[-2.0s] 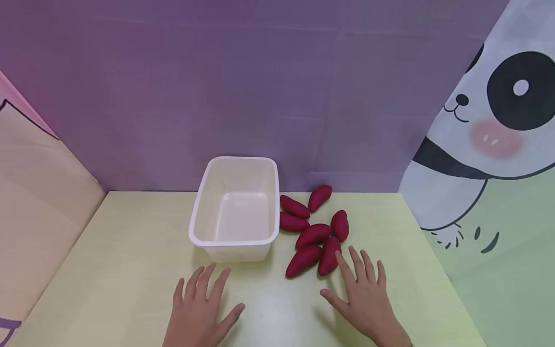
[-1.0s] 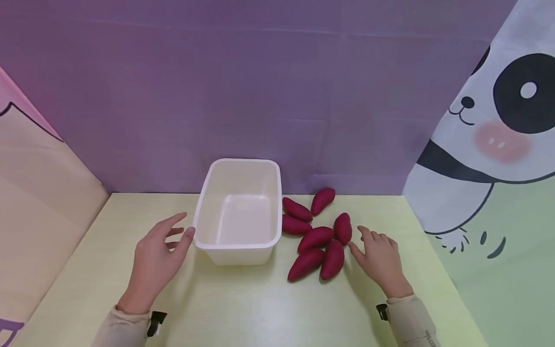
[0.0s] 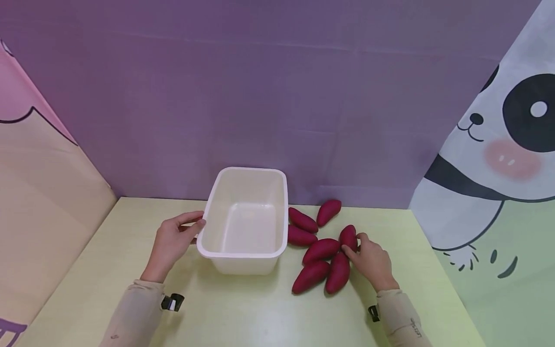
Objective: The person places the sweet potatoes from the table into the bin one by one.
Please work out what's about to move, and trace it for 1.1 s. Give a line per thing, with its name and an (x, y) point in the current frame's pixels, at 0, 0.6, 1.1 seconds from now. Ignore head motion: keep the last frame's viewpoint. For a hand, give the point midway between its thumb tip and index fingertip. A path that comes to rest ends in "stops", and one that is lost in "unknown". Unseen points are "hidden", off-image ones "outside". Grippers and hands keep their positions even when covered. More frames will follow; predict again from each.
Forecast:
red sweet potato: (348, 238) (352, 236) (344, 202)
right hand: (341, 241) (346, 236) (337, 205)

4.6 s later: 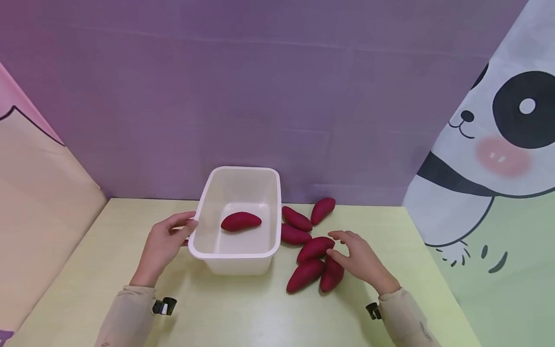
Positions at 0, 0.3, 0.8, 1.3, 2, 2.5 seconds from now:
red sweet potato: (315, 249) (315, 249) (315, 249) (315, 248) (313, 223) (282, 182)
right hand: (320, 240) (320, 238) (317, 239) (318, 240) (322, 219) (296, 182)

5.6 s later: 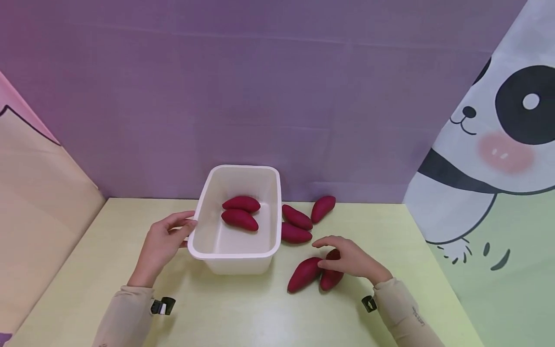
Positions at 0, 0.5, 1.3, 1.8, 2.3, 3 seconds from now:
red sweet potato: (304, 274) (306, 274) (304, 266) (309, 245) (310, 215) (255, 169)
right hand: (307, 252) (306, 260) (305, 256) (311, 239) (315, 211) (260, 166)

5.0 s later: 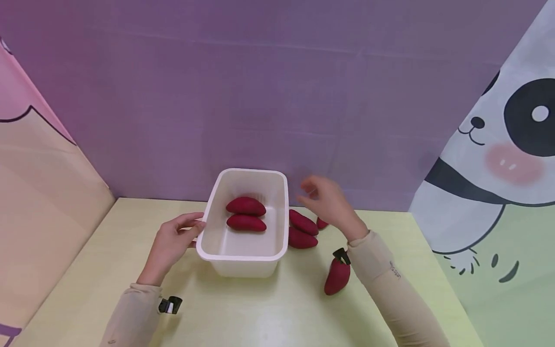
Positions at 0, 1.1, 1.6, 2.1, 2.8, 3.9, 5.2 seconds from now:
red sweet potato: (302, 239) (302, 239) (302, 239) (303, 236) (308, 229) (281, 179) (244, 188)
right hand: (290, 193) (302, 238) (302, 238) (303, 236) (312, 227) (287, 178) (247, 181)

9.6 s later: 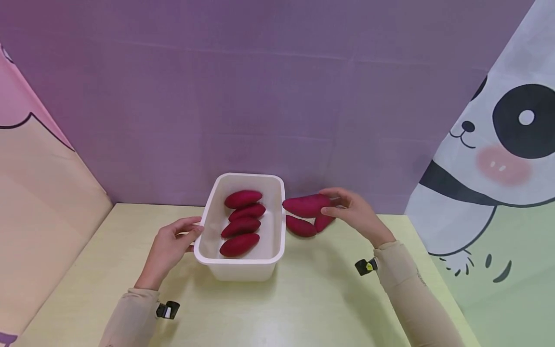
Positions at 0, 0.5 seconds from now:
red sweet potato: (307, 205) (257, 181)
right hand: (311, 202) (262, 177)

